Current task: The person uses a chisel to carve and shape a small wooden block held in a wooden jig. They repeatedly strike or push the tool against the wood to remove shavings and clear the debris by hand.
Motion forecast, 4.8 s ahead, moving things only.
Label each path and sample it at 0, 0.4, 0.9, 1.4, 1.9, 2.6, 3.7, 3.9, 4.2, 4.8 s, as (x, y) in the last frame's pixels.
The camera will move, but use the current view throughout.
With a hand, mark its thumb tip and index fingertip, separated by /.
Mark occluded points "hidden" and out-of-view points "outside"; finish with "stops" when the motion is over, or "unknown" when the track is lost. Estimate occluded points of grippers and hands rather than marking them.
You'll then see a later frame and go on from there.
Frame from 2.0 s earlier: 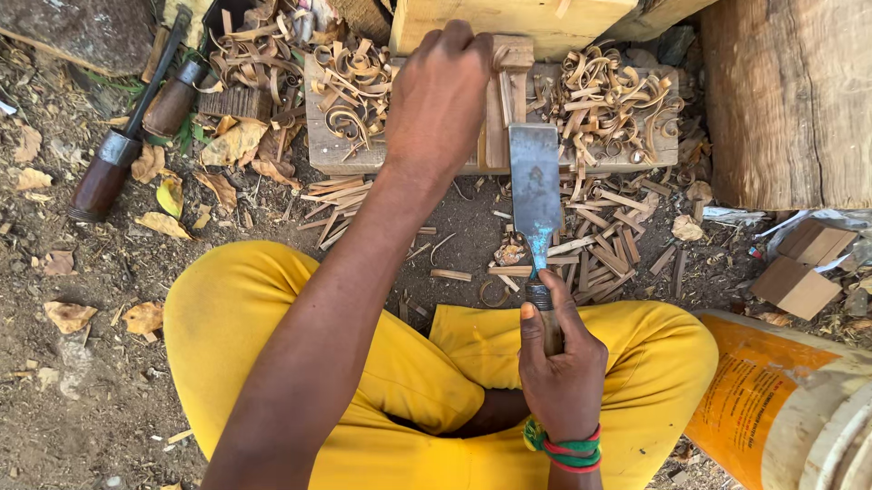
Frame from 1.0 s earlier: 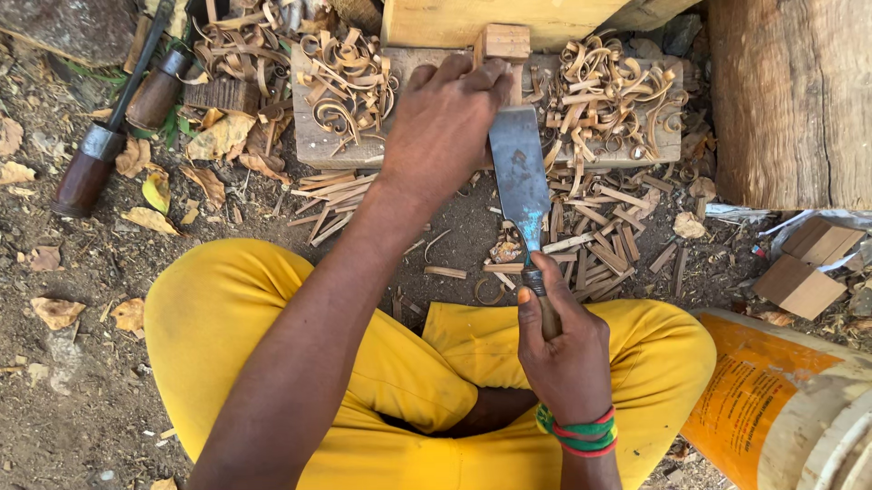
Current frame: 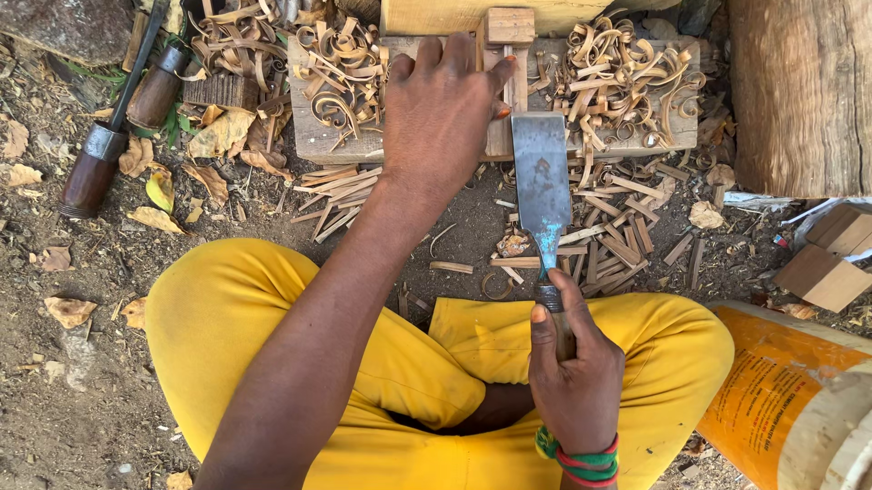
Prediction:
wide flat chisel with blue neck and wooden handle: (546, 231) (538, 227) (525, 217) (524, 210) (518, 170) (554, 236) (519, 228) (519, 228) (528, 239) (531, 238)
left hand: (495, 117)/(503, 68) (471, 116)/(505, 60) (470, 115)/(499, 61) (497, 167)/(497, 158) (491, 115)/(490, 108) (476, 118)/(496, 95) (465, 111)/(502, 82) (465, 110)/(500, 81) (489, 116)/(500, 82) (486, 117)/(493, 96)
right hand: (537, 309)/(553, 273) (531, 305)/(548, 267) (513, 289)/(527, 246) (507, 278)/(520, 233) (500, 241)/(517, 191) (528, 312)/(555, 272) (505, 307)/(527, 266) (506, 304)/(527, 264) (515, 312)/(535, 273) (519, 312)/(538, 276)

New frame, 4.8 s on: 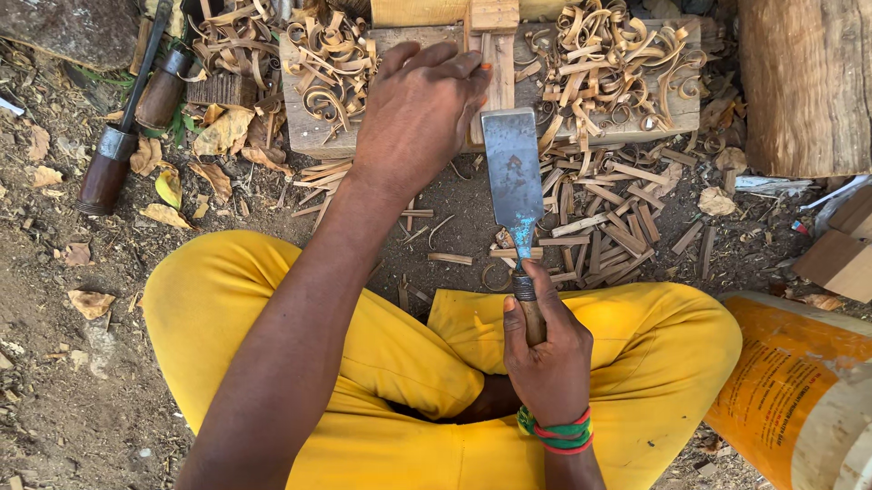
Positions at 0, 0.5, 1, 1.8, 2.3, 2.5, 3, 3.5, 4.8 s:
wide flat chisel with blue neck and wooden handle: (520, 225) (516, 222) (505, 214) (505, 215) (502, 211) (504, 213) (491, 150) (549, 213) (519, 219)
left hand: (472, 104)/(479, 83) (460, 103)/(485, 76) (456, 104)/(485, 74) (453, 107)/(485, 76) (455, 103)/(485, 77) (473, 153)/(494, 123) (495, 116)/(494, 89) (419, 58)/(438, 37) (458, 87)/(483, 63)
right hand: (509, 299)/(528, 262) (504, 298)/(523, 260) (495, 292)/(515, 252) (494, 292)/(513, 252) (494, 288)/(511, 247) (493, 289)/(507, 248) (478, 228)/(500, 179) (523, 271)/(538, 231) (500, 290)/(521, 249)

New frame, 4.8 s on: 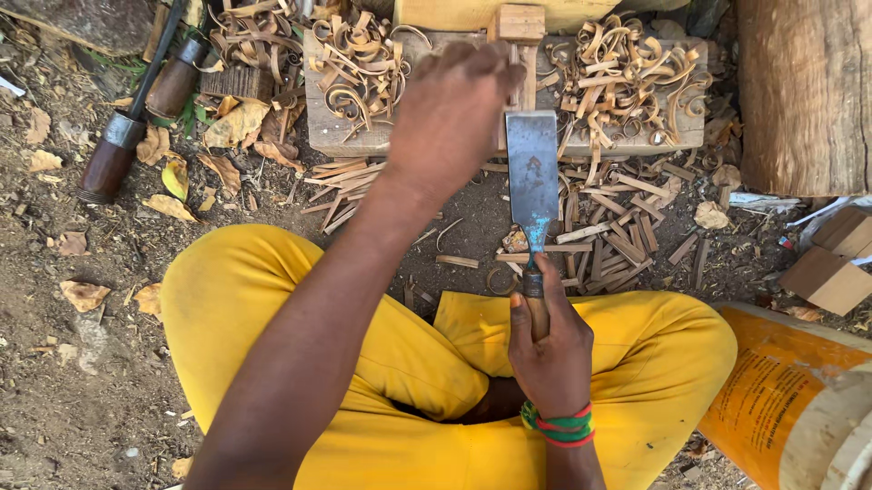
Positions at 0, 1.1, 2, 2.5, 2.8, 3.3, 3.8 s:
wide flat chisel with blue neck and wooden handle: (537, 223) (533, 217) (534, 216) (533, 212) (524, 191) (512, 150) (559, 234)
left hand: (484, 89)/(511, 68) (476, 93)/(508, 71) (474, 96)/(507, 70) (486, 111)/(509, 78) (515, 182)/(517, 138) (491, 128)/(514, 89) (482, 116)/(508, 92)
right hand: (515, 292)/(538, 253) (520, 290)/(538, 251) (522, 290)/(541, 252) (520, 286)/(537, 244) (515, 271)/(533, 225) (500, 230)/(518, 183) (538, 303)/(557, 266)

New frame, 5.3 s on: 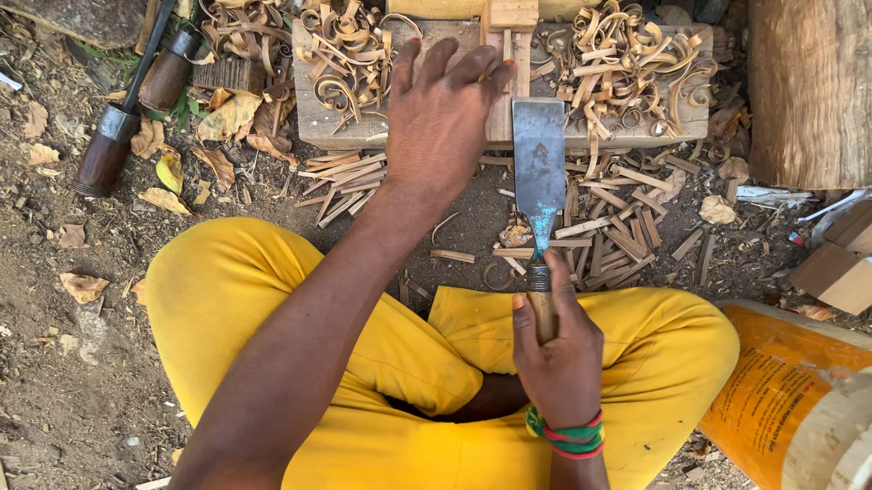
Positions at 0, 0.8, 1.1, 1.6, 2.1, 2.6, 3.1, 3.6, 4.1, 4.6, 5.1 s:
wide flat chisel with blue neck and wooden handle: (541, 218) (529, 216) (531, 215) (530, 218) (538, 218) (540, 220) (526, 213) (521, 206) (522, 202) (522, 212) (507, 151)
left hand: (482, 94)/(504, 67) (474, 94)/(511, 61) (462, 92)/(500, 67) (479, 89)/(498, 67) (488, 88)/(491, 72) (499, 90)/(504, 76) (488, 98)/(505, 68) (473, 86)/(507, 64) (475, 84)/(507, 62) (514, 197)/(513, 179) (499, 133)/(507, 117)
right hand: (520, 293)/(548, 252) (514, 290)/(536, 253) (516, 289)/(538, 253) (517, 292)/(538, 257) (521, 293)/(544, 257) (523, 293)/(546, 258) (513, 289)/(535, 252) (509, 284)/(529, 246) (511, 279)/(529, 241) (516, 288)/(531, 250) (493, 229)/(512, 182)

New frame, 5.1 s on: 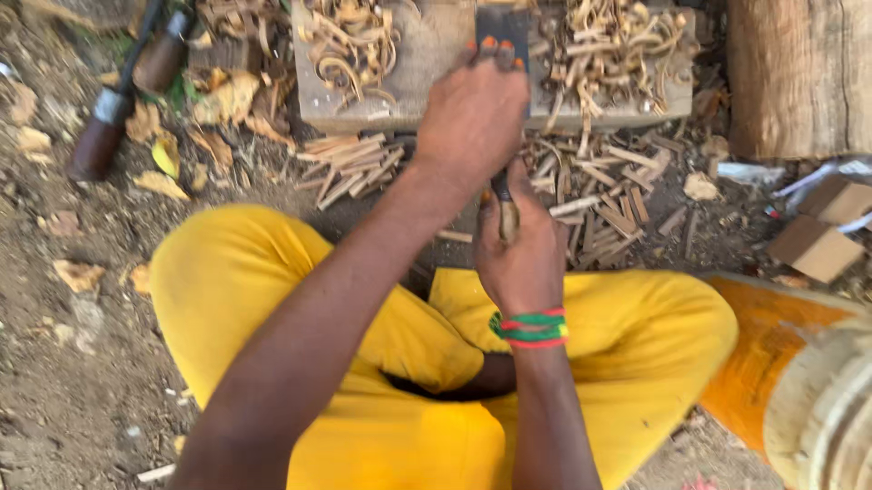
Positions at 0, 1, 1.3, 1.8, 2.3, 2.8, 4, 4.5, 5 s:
wide flat chisel with blue neck and wooden handle: (504, 125) (532, 193) (530, 188) (510, 162) (520, 156) (559, 190) (528, 190) (527, 189) (521, 188)
left hand: (496, 109)/(503, 92) (481, 76)/(507, 45) (472, 73)/(508, 49) (491, 128)/(492, 121) (460, 71)/(491, 45) (476, 92)/(505, 59) (472, 90)/(499, 47) (474, 82)/(499, 47) (466, 79)/(496, 47)
right hand: (493, 201)/(511, 154) (523, 267)/(542, 232) (520, 260)/(536, 223) (501, 232)/(512, 187) (502, 215)/(521, 175) (542, 263)/(557, 229) (515, 265)/(533, 230) stops

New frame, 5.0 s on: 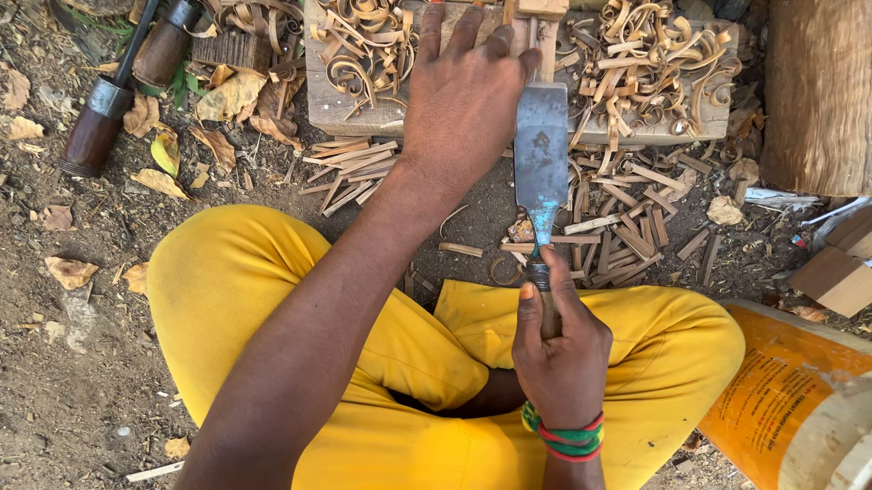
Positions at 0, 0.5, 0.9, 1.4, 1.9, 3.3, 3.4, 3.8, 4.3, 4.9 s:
wide flat chisel with blue neck and wooden handle: (542, 208) (540, 195) (535, 151) (585, 191) (578, 168) (560, 213) (562, 213) (562, 215) (541, 214) (540, 209)
left hand: (491, 86)/(526, 55) (521, 151)/(526, 124) (526, 145)/(525, 132) (496, 93)/(528, 57) (498, 94)/(522, 76) (504, 92)/(530, 74) (501, 93)/(530, 69) (516, 90)/(530, 66) (489, 87)/(528, 66) (500, 91)/(537, 68)
right hand: (528, 286)/(548, 249) (524, 274)/(539, 231) (514, 248)/(537, 208) (554, 264)/(572, 222) (559, 250)/(580, 214) (537, 288)/(563, 249) (538, 289)/(567, 247) (536, 294)/(566, 251) (521, 293)/(547, 254) (521, 290)/(541, 244)

